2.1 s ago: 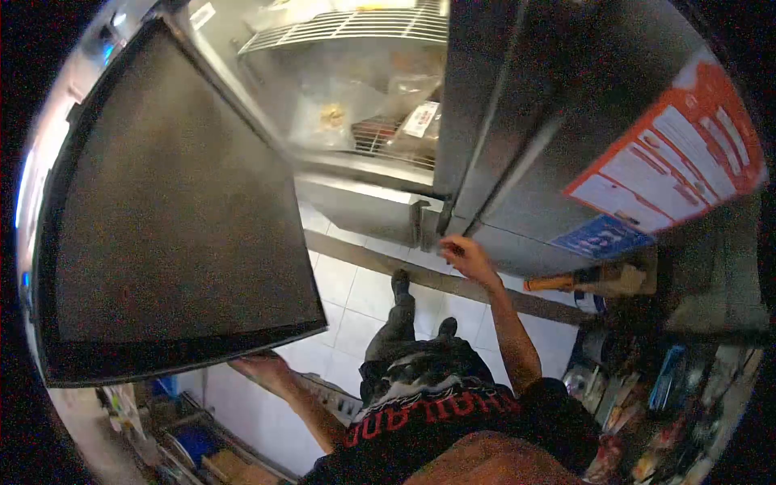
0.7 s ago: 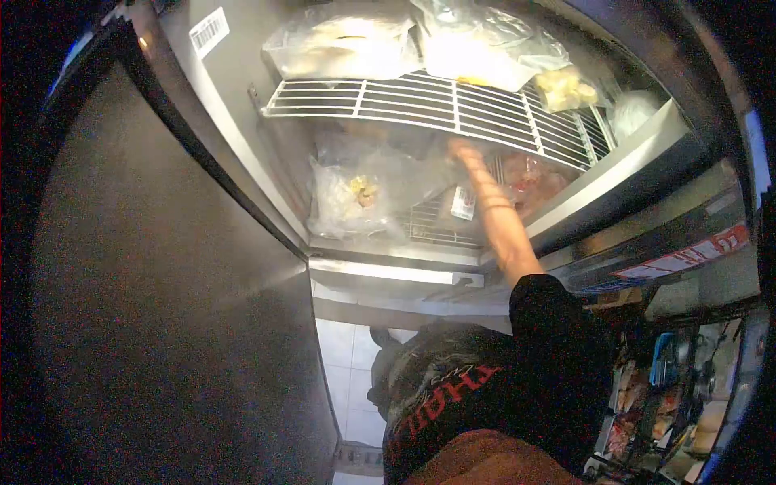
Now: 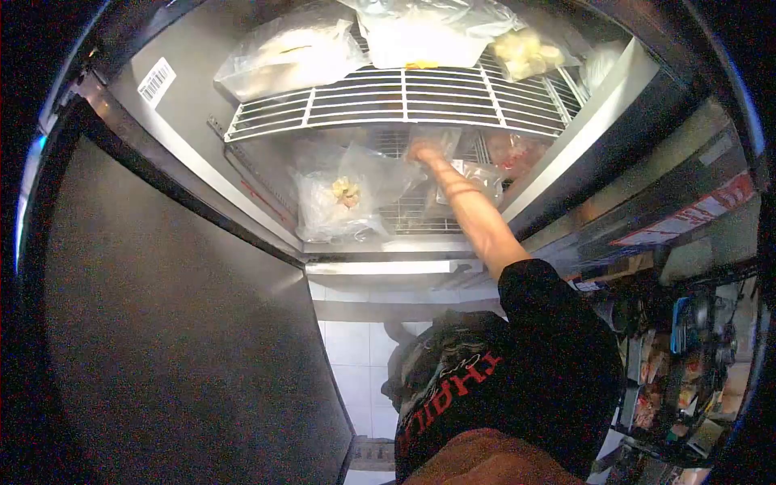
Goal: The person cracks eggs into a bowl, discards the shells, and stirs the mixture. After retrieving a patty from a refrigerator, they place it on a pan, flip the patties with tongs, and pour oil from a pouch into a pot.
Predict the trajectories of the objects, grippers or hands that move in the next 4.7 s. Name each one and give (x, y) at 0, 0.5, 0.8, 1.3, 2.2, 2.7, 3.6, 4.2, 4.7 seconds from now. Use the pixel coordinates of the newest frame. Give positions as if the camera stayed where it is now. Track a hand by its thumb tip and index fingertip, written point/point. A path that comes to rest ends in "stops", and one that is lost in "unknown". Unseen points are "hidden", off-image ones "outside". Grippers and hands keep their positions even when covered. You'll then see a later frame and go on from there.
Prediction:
steel refrigerator door: hidden hidden hidden hidden (370, 168) (295, 161) hidden hidden hidden
bunch of pale raw patties: hidden (428, 153) (439, 143) (436, 150) (523, 321) (339, 323) (96, 308) (83, 320) (81, 384)
right hand: (407, 153)/(409, 151) (424, 143)/(428, 134) (437, 150)/(457, 126) (456, 139)/(448, 131) (525, 316)/(526, 325) (333, 317)/(323, 328) (90, 305)/(93, 311) (79, 320)/(83, 324) (77, 380)/(82, 388)

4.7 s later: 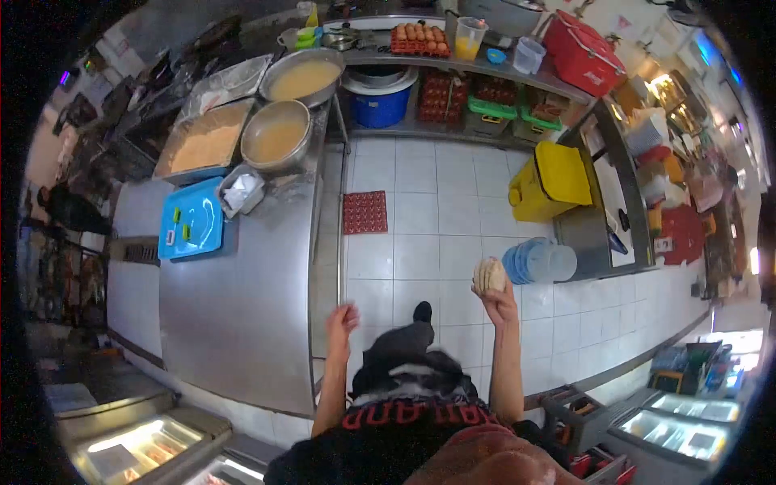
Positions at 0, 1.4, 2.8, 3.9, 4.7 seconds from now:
bunch of pale raw patties: (489, 276) outside (353, 2) outside outside
metal tongs: hidden (368, 46) (368, 46) (365, 48) (359, 9)
left hand: (344, 308)/(352, 306) (365, 131)/(369, 136) (364, 124)/(371, 130) (362, 100)/(366, 104) (360, 78)/(363, 83)
right hand: (490, 293)/(491, 260) outside (353, 7)/outside (355, 23)/(354, 18) outside

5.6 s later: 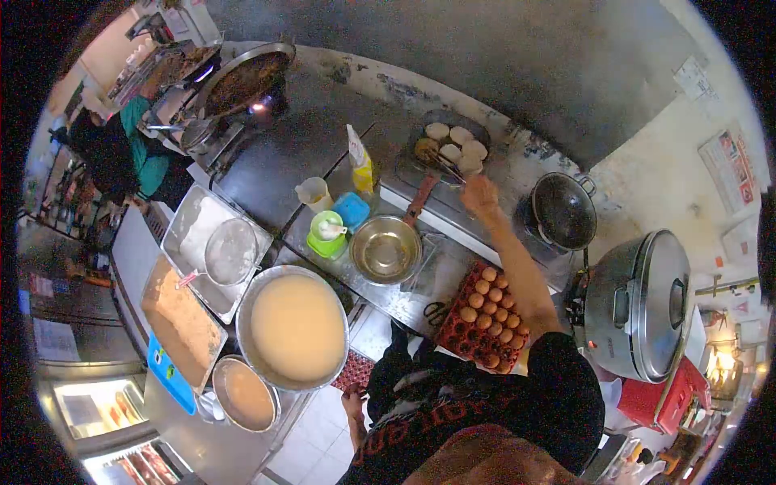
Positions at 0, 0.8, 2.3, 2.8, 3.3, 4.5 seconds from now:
metal tongs: (447, 167) (472, 142) (488, 143) (494, 159) (488, 157) (484, 157)
right hand: (464, 191)/(471, 186) (482, 156)/(487, 151) (500, 152)/(503, 143) (505, 165)/(511, 164) (505, 165)/(509, 163) (499, 161)/(500, 155)

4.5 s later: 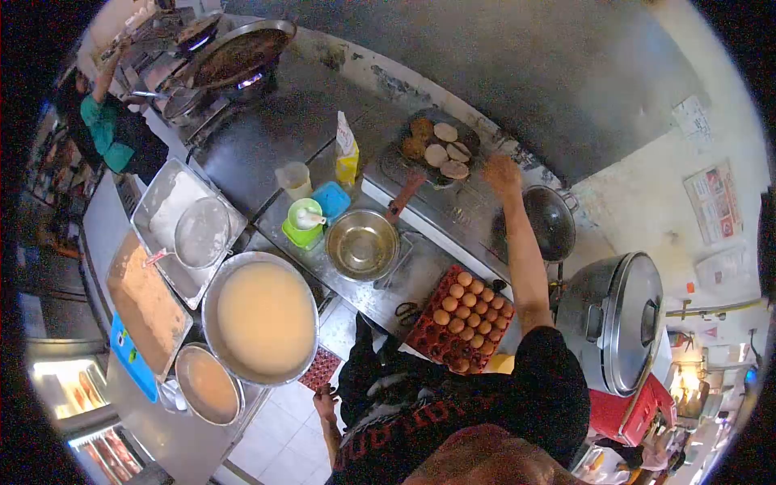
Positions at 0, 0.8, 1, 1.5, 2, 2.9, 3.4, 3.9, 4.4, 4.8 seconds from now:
metal tongs: (470, 161) (461, 168) (465, 170) (472, 178) (460, 168) (444, 173) (442, 156) (457, 150) (401, 268) (397, 260)
left hand: (324, 384)/(329, 384) (319, 385)/(325, 384) (320, 384)/(326, 382) (322, 382)/(327, 382) (324, 380)/(328, 382) (321, 384)/(328, 385) (316, 382)/(321, 383) (323, 382)/(328, 382) (345, 362)/(345, 356) (349, 341)/(346, 333)
right hand: (487, 168)/(488, 162) (478, 182)/(481, 177) (482, 178)/(483, 168) (501, 191)/(504, 186) (477, 186)/(483, 174) (460, 188)/(465, 176) (457, 170)/(462, 168) (468, 168)/(474, 162) (417, 264)/(422, 254) (392, 282)/(401, 263)

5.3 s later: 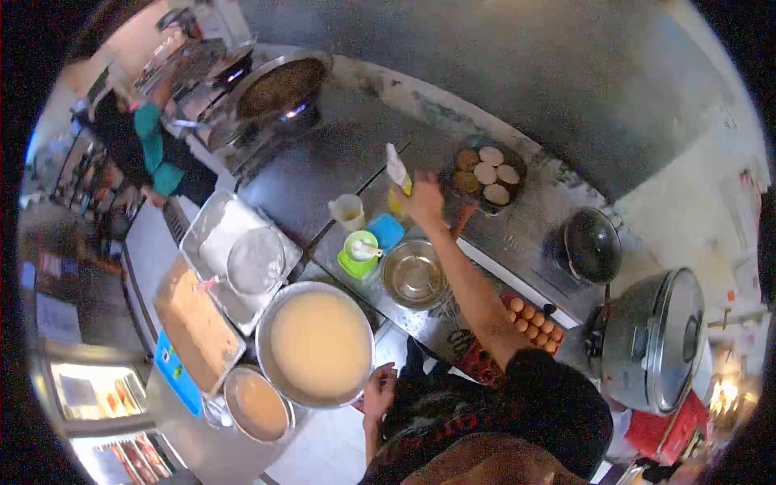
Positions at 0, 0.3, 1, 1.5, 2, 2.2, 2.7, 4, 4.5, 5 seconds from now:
yellow and white oil pouch: (398, 177) (397, 179) (520, 275) (528, 234) (538, 211) (530, 204) (521, 242) (424, 140) (398, 188) (398, 188)
left hand: (393, 373)/(392, 366) (384, 370)/(386, 363) (501, 273)/(506, 266) (514, 219)/(537, 225) (522, 188)/(544, 194) (515, 188)/(536, 195) (505, 224)/(527, 232) (421, 274)/(441, 274) (397, 308)/(413, 308) (424, 312)/(437, 312)
right hand: (400, 186)/(415, 180) (400, 164)/(398, 159) (540, 222)/(547, 226) (539, 177)/(548, 181) (536, 157)/(547, 155) (531, 148)/(540, 147) (532, 182)/(536, 185) (429, 103)/(434, 99) (416, 198)/(423, 189) (440, 312)/(455, 295)

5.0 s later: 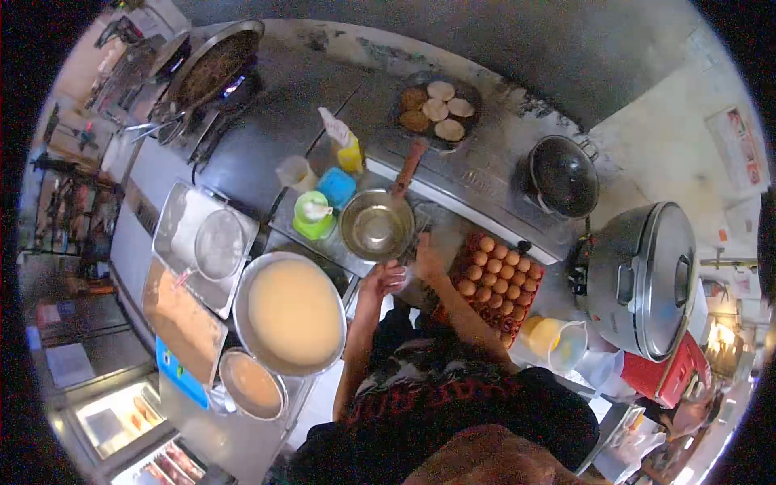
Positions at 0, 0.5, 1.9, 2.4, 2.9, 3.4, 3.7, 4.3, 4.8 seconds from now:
metal tongs: (421, 240) (489, 156) (482, 127) (455, 121) (491, 136) (474, 138) (477, 136) (479, 126) (456, 108)
left hand: (377, 268)/(393, 266) (362, 302)/(377, 297) (354, 315)/(368, 307) (352, 313)/(367, 306) (349, 316)/(363, 308) (347, 318)/(360, 312) (346, 321)/(359, 314) stops
right hand: (407, 261)/(420, 241) (498, 176)/(498, 166) (496, 141)/(499, 138) (470, 141)/(471, 133) (501, 144)/(508, 138) (497, 146)/(498, 136) (500, 150)/(506, 138) (485, 140)/(493, 143) (463, 123)/(471, 120)

